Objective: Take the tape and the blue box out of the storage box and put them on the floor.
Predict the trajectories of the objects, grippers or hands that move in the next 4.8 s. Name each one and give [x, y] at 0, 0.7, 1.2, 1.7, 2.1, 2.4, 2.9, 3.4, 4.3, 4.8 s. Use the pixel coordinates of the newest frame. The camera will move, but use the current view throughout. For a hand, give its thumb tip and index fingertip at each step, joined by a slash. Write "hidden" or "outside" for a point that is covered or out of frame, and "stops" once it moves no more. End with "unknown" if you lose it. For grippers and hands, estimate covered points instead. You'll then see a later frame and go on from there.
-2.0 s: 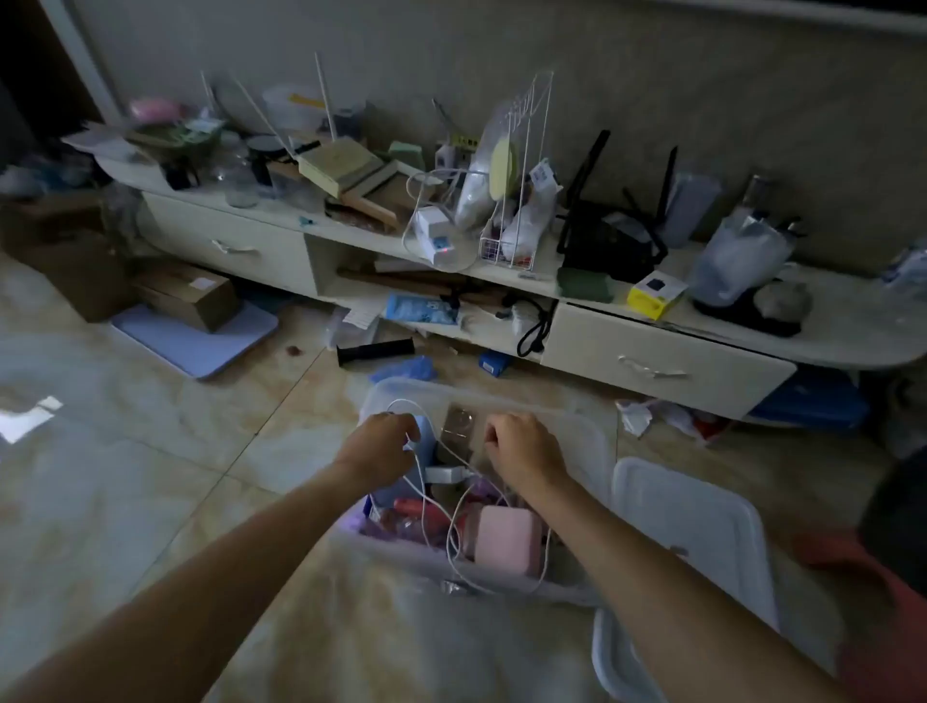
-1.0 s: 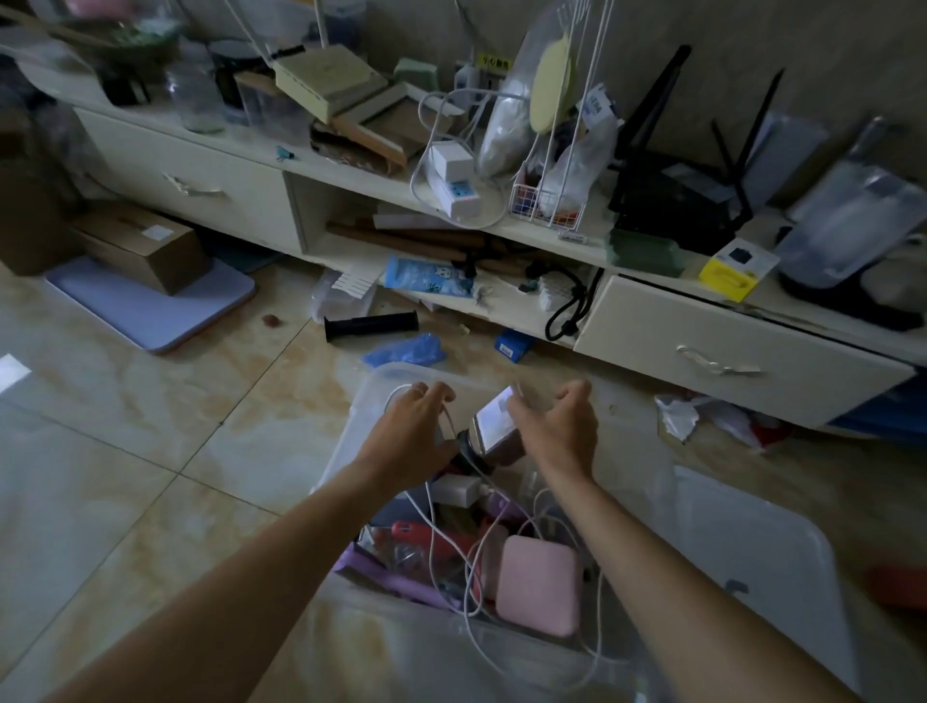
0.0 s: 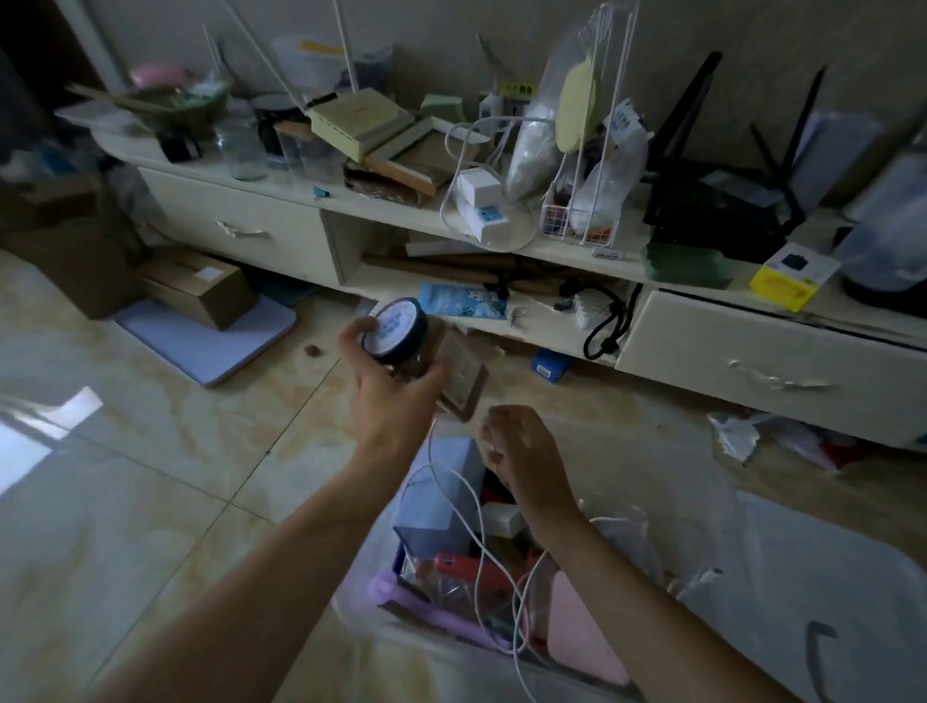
clear jar with black lid: [427, 357] [313, 472] [328, 477] stops
light blue box: [439, 496] [439, 496] [439, 496] [438, 492] [426, 501] [430, 499] [407, 414] [232, 498] [298, 521] [307, 507]
white charger with cable: [501, 519] hidden hidden hidden hidden hidden [476, 527] [476, 527] [472, 525] [486, 520]
left hand: [442, 360]/[382, 322] [347, 473]/[303, 455] [356, 481]/[294, 467] [414, 454]/[425, 433] [379, 465]/[410, 465] [376, 464]/[402, 471] [420, 440]/[373, 360] [252, 514]/[204, 439] [337, 523]/[265, 519] [349, 510]/[249, 477]
right hand: [492, 419]/[487, 420] [473, 486]/[470, 490] [489, 480]/[475, 504] [409, 470]/[450, 483] [421, 453]/[480, 470] [422, 460]/[456, 477] [421, 432]/[436, 371] [310, 483]/[331, 416] [457, 472]/[455, 467] [514, 493]/[510, 489]

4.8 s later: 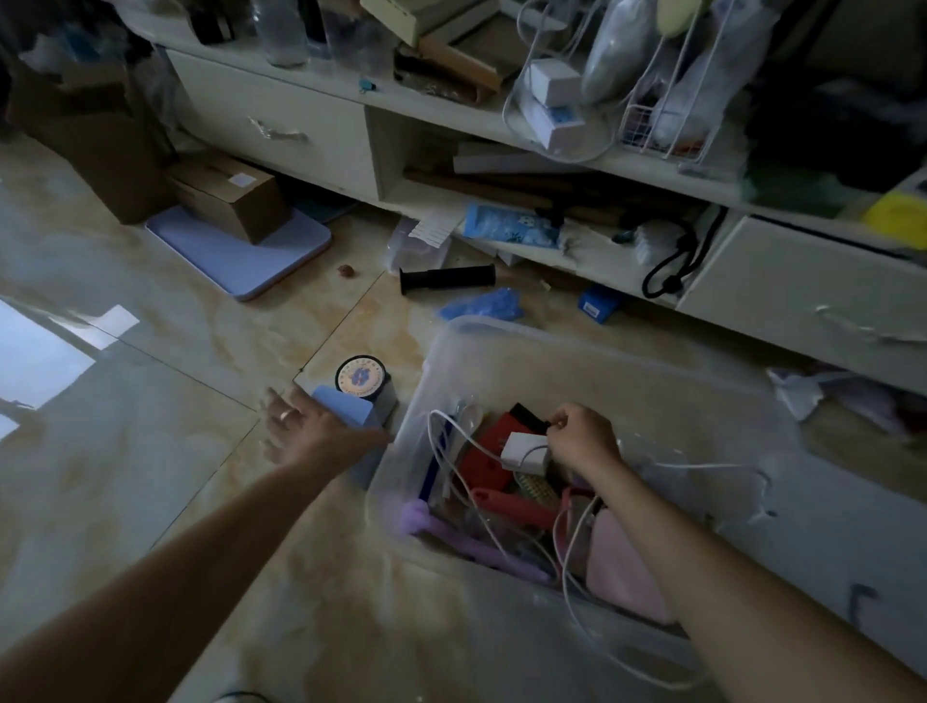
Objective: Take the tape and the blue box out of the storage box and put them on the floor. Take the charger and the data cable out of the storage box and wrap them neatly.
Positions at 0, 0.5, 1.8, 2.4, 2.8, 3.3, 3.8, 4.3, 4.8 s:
light blue box: [346, 420] [396, 418] stops
white charger with cable: [526, 452] [528, 445] [455, 345] [502, 392] [479, 416] [474, 420] [488, 339] [507, 429] [453, 356]
left hand: [388, 428]/[286, 387] [477, 467]/[471, 455] [477, 342]/[475, 339] [507, 377]/[510, 366] [482, 387]/[497, 390] [480, 369]/[514, 393] [520, 340]/[480, 266] [537, 435]/[534, 446] [477, 350]/[475, 359]
right hand: [557, 429]/[551, 424] [521, 467]/[533, 437] [523, 455]/[537, 435] [544, 387]/[518, 385] [552, 367]/[528, 412] [576, 371]/[562, 393] [496, 491]/[508, 523] [528, 407]/[530, 401] [520, 513]/[571, 519]

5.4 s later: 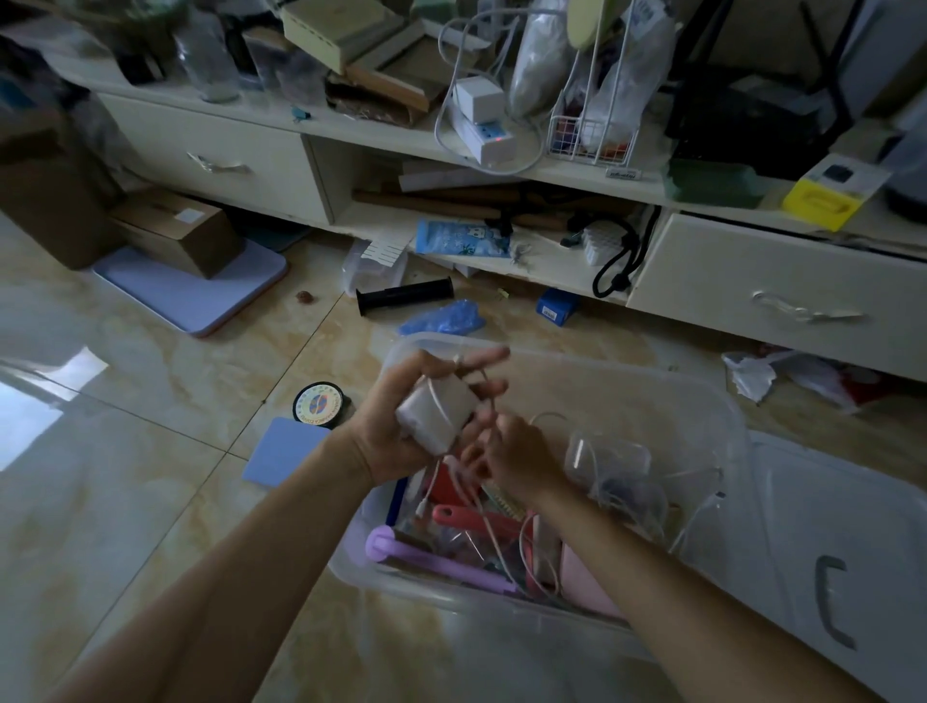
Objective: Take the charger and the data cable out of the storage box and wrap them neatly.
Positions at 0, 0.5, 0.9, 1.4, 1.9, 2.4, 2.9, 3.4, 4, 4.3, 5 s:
white charger with cable: [436, 412] [444, 435] [436, 451] [425, 420] [441, 393] [434, 491] [395, 378] [424, 358] [415, 501] [407, 376] [431, 477]
left hand: [457, 367]/[508, 361] [474, 431]/[463, 441] [494, 426]/[480, 452] [459, 378]/[507, 382] [467, 423]/[485, 352] [526, 472]/[496, 514] [417, 333]/[486, 319] [465, 382]/[463, 310] [482, 489]/[472, 501] [421, 322]/[414, 344] [493, 410]/[459, 455]
right hand: [479, 411]/[473, 428] [497, 411]/[500, 414] [482, 412]/[477, 392] [519, 401]/[514, 398] [472, 544]/[481, 523] [496, 383]/[498, 380] [531, 417]/[525, 421] [497, 444]/[465, 434] [508, 385]/[528, 384] [505, 438]/[517, 417] [477, 478]/[493, 491]

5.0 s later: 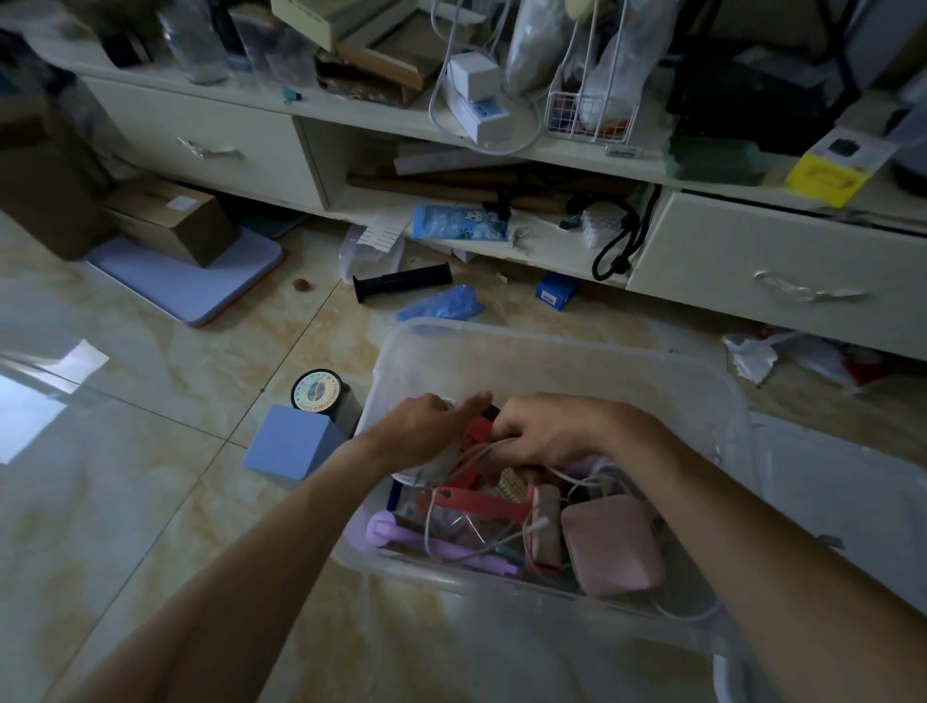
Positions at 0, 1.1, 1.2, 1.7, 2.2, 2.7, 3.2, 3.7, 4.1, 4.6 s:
white charger with cable: [430, 461] [433, 446] [419, 479] [411, 450] [399, 412] [415, 366] [415, 378] [424, 488] [398, 434] [427, 439]
left hand: [492, 393]/[458, 440] [469, 401]/[463, 427] [478, 440]/[473, 462] [464, 411]/[471, 442] [426, 355]/[425, 372] [439, 321]/[441, 346] [464, 369]/[424, 411] [485, 461]/[483, 477] [434, 400]/[434, 416] [465, 401]/[456, 424]
right hand: [476, 461]/[492, 474] [490, 389]/[479, 406] [535, 338]/[519, 360] [561, 356]/[537, 329] [490, 401]/[493, 421] [455, 478]/[473, 486] [466, 445]/[463, 449] [497, 409]/[477, 397] [555, 434]/[521, 378] [491, 337]/[467, 334]

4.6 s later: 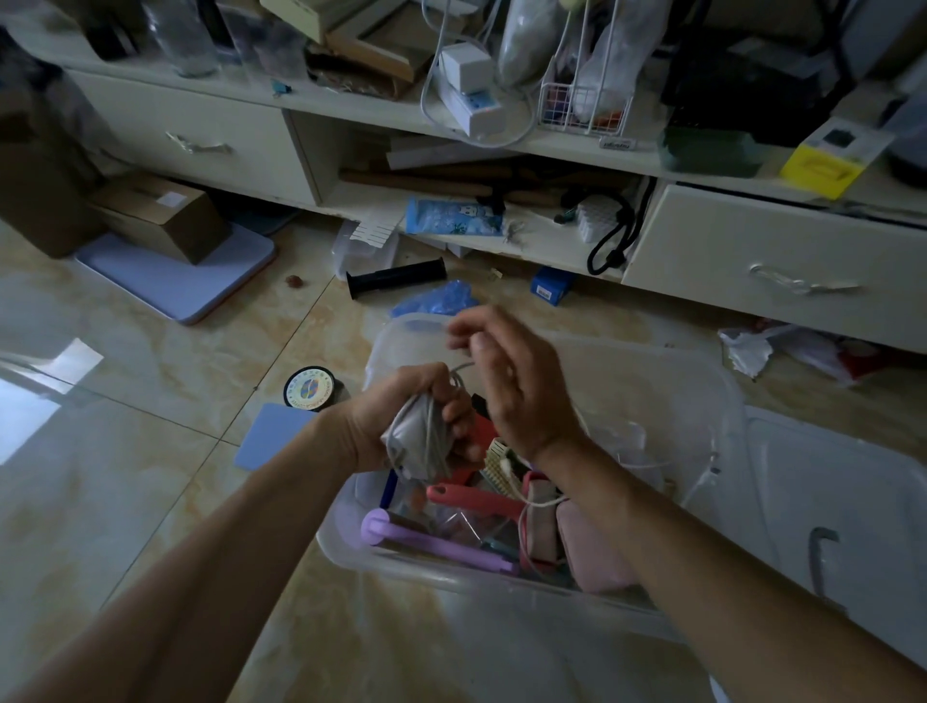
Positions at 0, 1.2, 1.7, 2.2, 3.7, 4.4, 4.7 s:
white charger with cable: [419, 436] [438, 456] [449, 439] [420, 372] [410, 386] [443, 390] [464, 402]
left hand: [457, 398]/[448, 421] [457, 357]/[486, 398] [473, 383]/[461, 416] [465, 364]/[457, 392] [455, 353]/[443, 396] [432, 349]/[473, 376] [460, 411]/[480, 414]
right hand: [482, 332]/[459, 329] [470, 377]/[471, 372] [464, 378]/[471, 403] [463, 479]/[476, 487] [449, 424]/[460, 407] [432, 407]/[452, 376] [460, 413]/[476, 399]

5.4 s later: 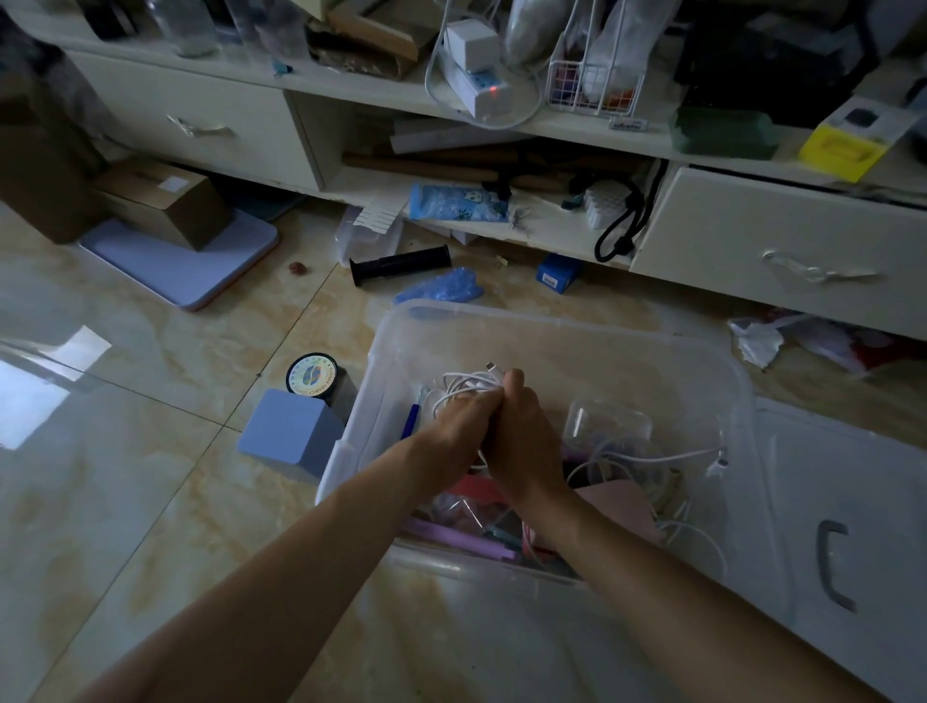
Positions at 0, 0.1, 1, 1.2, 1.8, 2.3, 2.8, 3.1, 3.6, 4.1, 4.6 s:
white charger with cable: [465, 391] [462, 391] [507, 409] [511, 413] [489, 423] [494, 415] [483, 401] [480, 404] [468, 416] [466, 415] [447, 409]
left hand: [498, 396]/[521, 409] [494, 389]/[518, 400] [529, 450]/[546, 404] [480, 406]/[512, 398] [489, 384]/[466, 368] [491, 371]/[477, 409] [478, 407]/[483, 396] [478, 387]/[488, 406] [456, 373]/[468, 391] [458, 380]/[458, 392] [428, 375]/[430, 393]
right hand: [493, 398]/[504, 391] [484, 398]/[493, 390] [510, 391]/[505, 389] [514, 388]/[506, 388] [489, 397]/[480, 399] [493, 364]/[510, 407] [513, 356]/[498, 374] [505, 358]/[501, 381] [499, 368]/[496, 387] [499, 378]/[488, 398] [476, 379]/[464, 360]

